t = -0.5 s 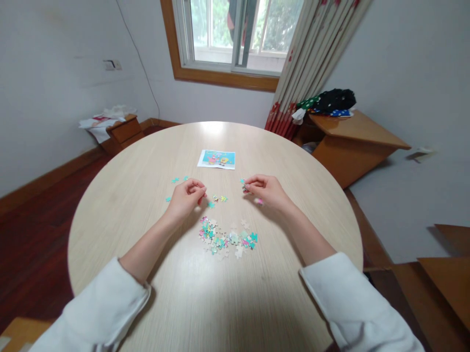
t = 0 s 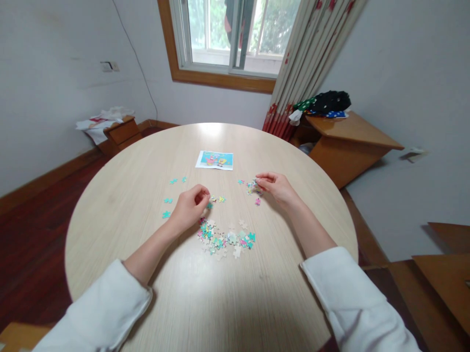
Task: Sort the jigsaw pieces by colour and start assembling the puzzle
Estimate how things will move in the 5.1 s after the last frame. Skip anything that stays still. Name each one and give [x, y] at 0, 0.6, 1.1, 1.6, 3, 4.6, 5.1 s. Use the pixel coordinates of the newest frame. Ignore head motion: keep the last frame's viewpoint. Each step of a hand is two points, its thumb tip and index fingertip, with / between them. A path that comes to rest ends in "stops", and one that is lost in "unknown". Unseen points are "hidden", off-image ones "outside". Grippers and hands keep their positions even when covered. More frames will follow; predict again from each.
white and dark blue jigsaw piece: [253, 183] [248, 189] [228, 210] [225, 210] hidden [225, 209] [225, 209]
turquoise jigsaw piece: hidden hidden hidden hidden [209, 219] [192, 184] [167, 184]
left hand: [208, 197]/[208, 199] [207, 197]/[208, 199] [207, 196]/[207, 198] [207, 197]/[208, 199] [210, 217]/[203, 221] [189, 187]/[187, 194] [165, 188]/[163, 192]
right hand: [253, 182]/[255, 178] [247, 187]/[246, 186] [226, 209]/[228, 209] [226, 208]/[230, 208] [218, 208]/[222, 208] [221, 202]/[220, 203] [220, 235]/[216, 232]

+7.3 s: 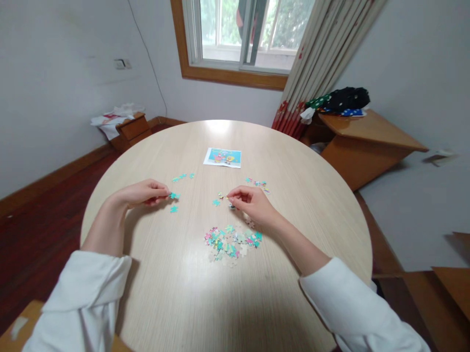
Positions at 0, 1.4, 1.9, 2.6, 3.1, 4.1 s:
green patterned jigsaw piece: hidden [218, 235] [220, 215] [224, 214] hidden hidden
pile of mixed jigsaw pieces: [232, 242] [232, 242] [232, 242] [232, 242] [232, 242] [221, 263]
left hand: [172, 196]/[162, 201] [213, 221]/[204, 225] [225, 219]/[212, 225] [215, 191]/[201, 204] [213, 195]/[200, 206] [209, 250]/[209, 246]
right hand: [228, 199]/[227, 201] [220, 238]/[222, 239] [220, 217]/[223, 220] [225, 212]/[231, 217] [212, 233]/[212, 231] [214, 238]/[216, 236]

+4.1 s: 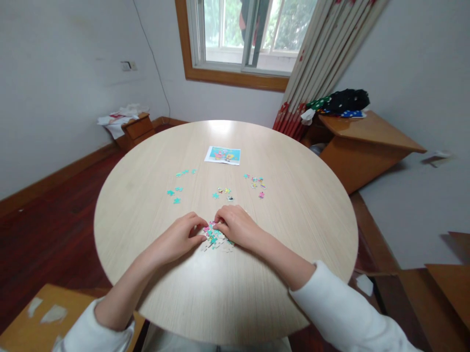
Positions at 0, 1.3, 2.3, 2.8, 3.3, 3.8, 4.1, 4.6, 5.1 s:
pink jigsaw piece: hidden hidden [208, 236] [268, 192] [272, 195] stops
pink patterned jigsaw piece: hidden hidden hidden [219, 237] [219, 237] [219, 236] [217, 235] [250, 195] [251, 196]
turquoise jigsaw piece: hidden hidden hidden hidden hidden [207, 237] [205, 240] [195, 224] [197, 223]
pile of mixed jigsaw pieces: [217, 238] [226, 259] [236, 264] stops
left hand: [208, 235]/[208, 232] [207, 237]/[210, 237] [207, 235]/[209, 236] [206, 235]/[208, 235] [204, 231]/[207, 229] [207, 237]/[210, 233] [206, 237]/[204, 235] [196, 223]/[195, 222] [195, 224]/[196, 223]
right hand: [213, 226]/[215, 225] [234, 245]/[225, 228] [212, 235]/[208, 236] [269, 191]/[266, 193] [274, 193]/[275, 192] [217, 243]/[218, 234] [217, 241]/[217, 237] [250, 192]/[249, 193] [227, 196]/[227, 203]

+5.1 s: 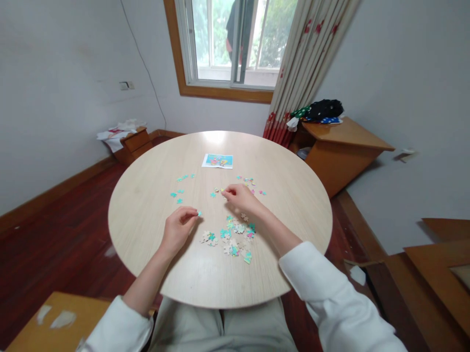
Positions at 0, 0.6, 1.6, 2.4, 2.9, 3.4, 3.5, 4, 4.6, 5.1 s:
green patterned jigsaw piece: hidden hidden hidden hidden [228, 219] [227, 211] [222, 208] [220, 205] hidden hidden
turquoise jigsaw piece: [200, 213] [202, 216] [181, 182] [165, 192] stops
left hand: [197, 216]/[198, 216] [201, 218]/[202, 216] [185, 182]/[180, 180] [168, 193]/[165, 192] [216, 208]/[213, 205] [222, 211]/[224, 214] [220, 207]/[220, 210] [218, 203]/[216, 205] [235, 209]/[230, 220] [232, 208]/[229, 217]
right hand: [223, 193]/[224, 199] [203, 213]/[203, 217] [242, 204]/[241, 207] [231, 221]/[229, 218] [231, 220]/[231, 218] [233, 217]/[231, 211] [237, 215]/[235, 211] [236, 223]/[235, 218] [237, 212]/[241, 215] [239, 207]/[234, 207]

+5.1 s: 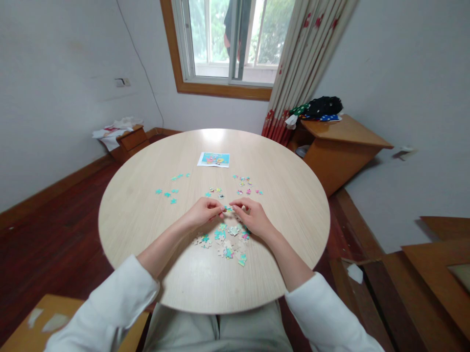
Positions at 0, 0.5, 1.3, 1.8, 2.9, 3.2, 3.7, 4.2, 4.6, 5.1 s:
turquoise patterned jigsaw piece: [228, 208] [203, 206] hidden hidden hidden hidden hidden hidden hidden hidden
turquoise and green jigsaw piece: hidden hidden [231, 214] [215, 204] stops
pale green jigsaw piece: hidden hidden hidden hidden [233, 228] [231, 222] [235, 212] [247, 201] [251, 201] [256, 198]
white and teal jigsaw piece: hidden hidden hidden hidden hidden hidden [227, 210] [217, 200] [209, 192] [210, 193]
left hand: [226, 208]/[223, 218] [201, 205]/[196, 208] [230, 209]/[224, 221] [213, 203]/[209, 212] [211, 201]/[207, 203] [228, 221]/[225, 226] [231, 213]/[229, 218] [221, 199]/[215, 205] [214, 194]/[214, 196] [213, 194]/[212, 192]
right hand: [233, 207]/[228, 207] [237, 218]/[236, 214] [234, 213]/[233, 216] [233, 229]/[231, 224] [232, 231]/[235, 228] [230, 222]/[235, 222] [235, 209]/[233, 203] [246, 196]/[243, 193] [251, 199]/[252, 197] [256, 197]/[260, 200]

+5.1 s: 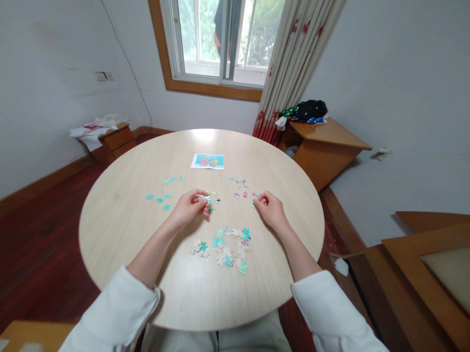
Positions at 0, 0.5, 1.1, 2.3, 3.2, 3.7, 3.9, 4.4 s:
white and teal jigsaw piece: [208, 198] [193, 197] [197, 196] stops
turquoise and yellow jigsaw piece: hidden [204, 246] [204, 246] [204, 247] [216, 210] stops
left hand: [210, 200]/[209, 197] [192, 195]/[195, 195] [194, 194]/[198, 192] [202, 255]/[200, 248] [219, 213]/[215, 212] [223, 218]/[219, 212] [222, 218]/[220, 212] [221, 216]/[216, 218]
right hand: [254, 200]/[258, 203] [236, 225]/[237, 225] [229, 235]/[228, 229] [225, 209]/[225, 209] [216, 215]/[218, 219] [216, 213]/[220, 220] [220, 208]/[223, 216] [220, 209]/[224, 215]

